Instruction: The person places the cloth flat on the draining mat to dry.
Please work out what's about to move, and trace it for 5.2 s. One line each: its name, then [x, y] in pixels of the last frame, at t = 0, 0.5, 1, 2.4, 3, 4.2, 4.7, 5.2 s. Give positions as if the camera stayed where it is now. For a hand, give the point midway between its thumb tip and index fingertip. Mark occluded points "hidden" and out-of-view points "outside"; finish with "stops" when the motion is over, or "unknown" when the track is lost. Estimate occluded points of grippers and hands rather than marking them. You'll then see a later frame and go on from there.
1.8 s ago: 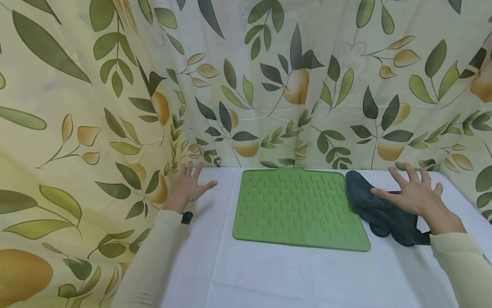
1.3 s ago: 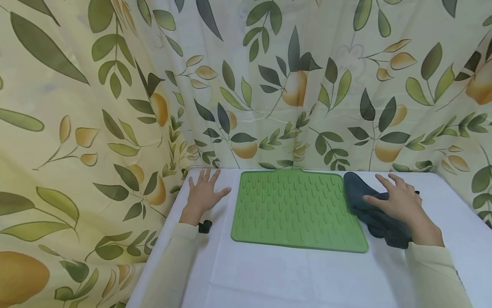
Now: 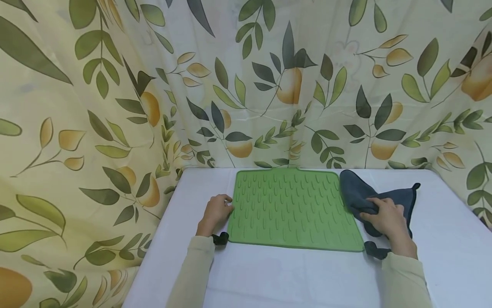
dark blue-gray cloth: [377, 201] [377, 200] [372, 201] [336, 185] [317, 186] [292, 202] [287, 207] [286, 208]
right hand: [373, 207] [377, 208] [386, 200] [353, 183] [333, 187] [308, 201] [301, 208] [299, 211]

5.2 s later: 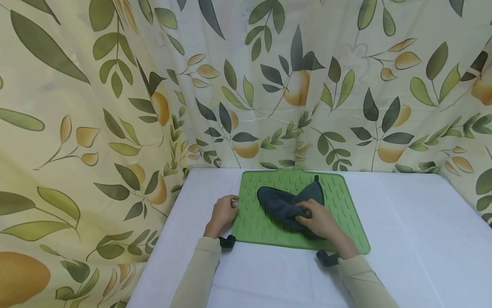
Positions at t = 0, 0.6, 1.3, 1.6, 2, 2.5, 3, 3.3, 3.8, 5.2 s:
dark blue-gray cloth: [291, 209] [291, 209] [295, 211] [295, 211] [295, 210] [296, 210] [296, 210] [296, 209] [295, 204] [298, 196]
left hand: [246, 203] [246, 203] [257, 194] [264, 190] [269, 188] [268, 190] [267, 189] [265, 189] [262, 183] [267, 170]
right hand: [304, 212] [302, 210] [324, 195] [326, 190] [329, 185] [327, 190] [330, 187] [334, 186] [338, 187] [340, 183]

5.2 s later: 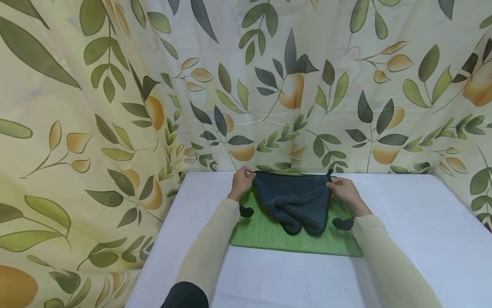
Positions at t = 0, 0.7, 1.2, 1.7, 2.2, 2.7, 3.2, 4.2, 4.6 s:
left hand: [264, 173] [264, 171] [264, 178] [284, 205] [297, 228] [296, 228] [296, 229] [287, 217] [273, 207]
right hand: [336, 185] [336, 182] [342, 184] [336, 206] [329, 221] [330, 219] [335, 211] [341, 206] [349, 205]

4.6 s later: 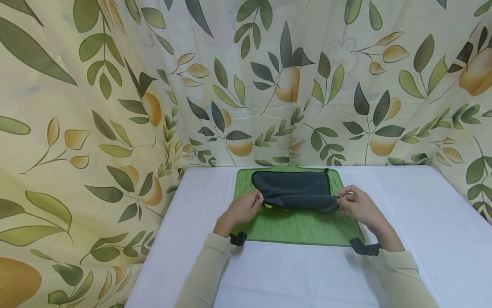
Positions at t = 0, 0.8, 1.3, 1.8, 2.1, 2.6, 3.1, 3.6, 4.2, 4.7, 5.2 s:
dark blue-gray cloth: [295, 191] [296, 196] [297, 202] [297, 203] [297, 204] [295, 203] [294, 205] stops
left hand: [271, 201] [260, 211] [265, 221] [268, 212] [268, 214] [264, 208] [261, 215] [259, 219] [261, 204] [262, 180] [265, 176]
right hand: [346, 198] [351, 200] [348, 208] [347, 211] [344, 214] [344, 217] [343, 223] [344, 226] [344, 208] [340, 182] [331, 181]

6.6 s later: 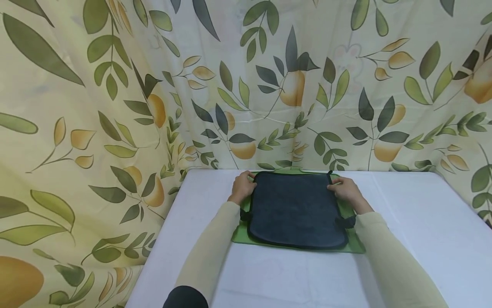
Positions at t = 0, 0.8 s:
left hand: [264, 180] [265, 201]
right hand: [338, 185] [343, 207]

